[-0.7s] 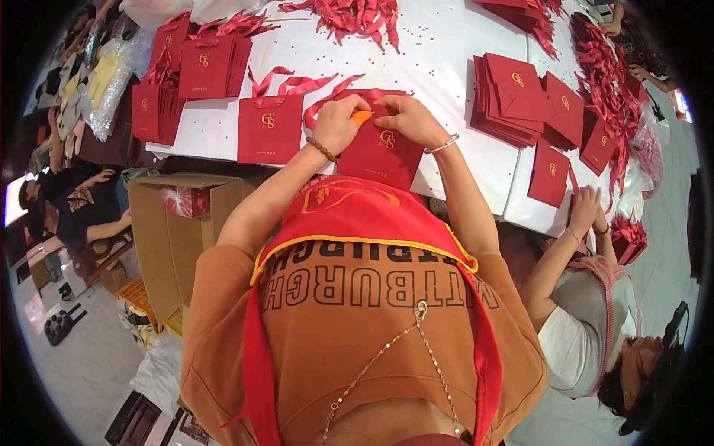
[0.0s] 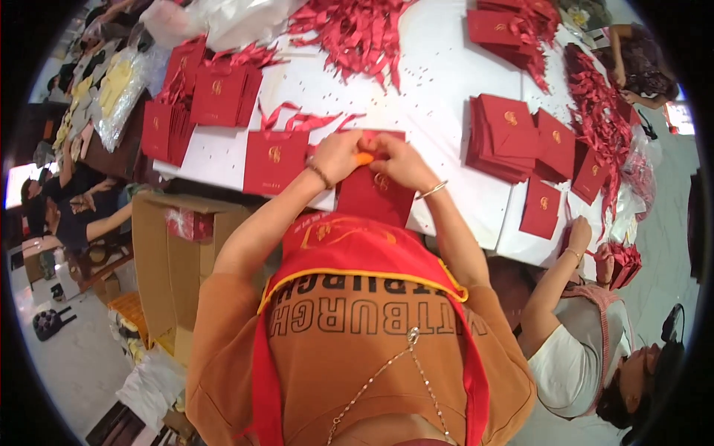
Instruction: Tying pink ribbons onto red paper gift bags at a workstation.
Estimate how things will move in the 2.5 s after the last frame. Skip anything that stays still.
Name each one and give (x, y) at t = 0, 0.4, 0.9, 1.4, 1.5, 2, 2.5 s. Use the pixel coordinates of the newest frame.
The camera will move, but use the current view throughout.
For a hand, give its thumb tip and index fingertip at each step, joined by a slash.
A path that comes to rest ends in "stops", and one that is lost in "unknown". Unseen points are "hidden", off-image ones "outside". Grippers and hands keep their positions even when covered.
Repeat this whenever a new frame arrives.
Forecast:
red paper gift bag with gold logo: (376, 190) (376, 185) (372, 186) (377, 185) (378, 186) (359, 180) (363, 178)
orange-handled threading tool: (364, 159) (356, 151) (366, 127) (339, 117) (334, 117) (339, 140) (328, 125)
pink satin ribbon: (366, 144) (357, 164) (364, 156) (361, 160) (363, 159) (342, 155) (355, 151)
left hand: (368, 157)/(363, 144) (358, 155)/(357, 152) (367, 135)/(365, 138) (337, 121)/(335, 111) (329, 118)/(333, 106) (340, 139)/(338, 132) (337, 123)/(335, 114)
right hand: (371, 165)/(371, 150) (370, 167)/(373, 161) (370, 168)/(374, 163) (375, 162)/(382, 139) (375, 162)/(386, 133) (353, 160)/(359, 147) (383, 167)/(385, 152)

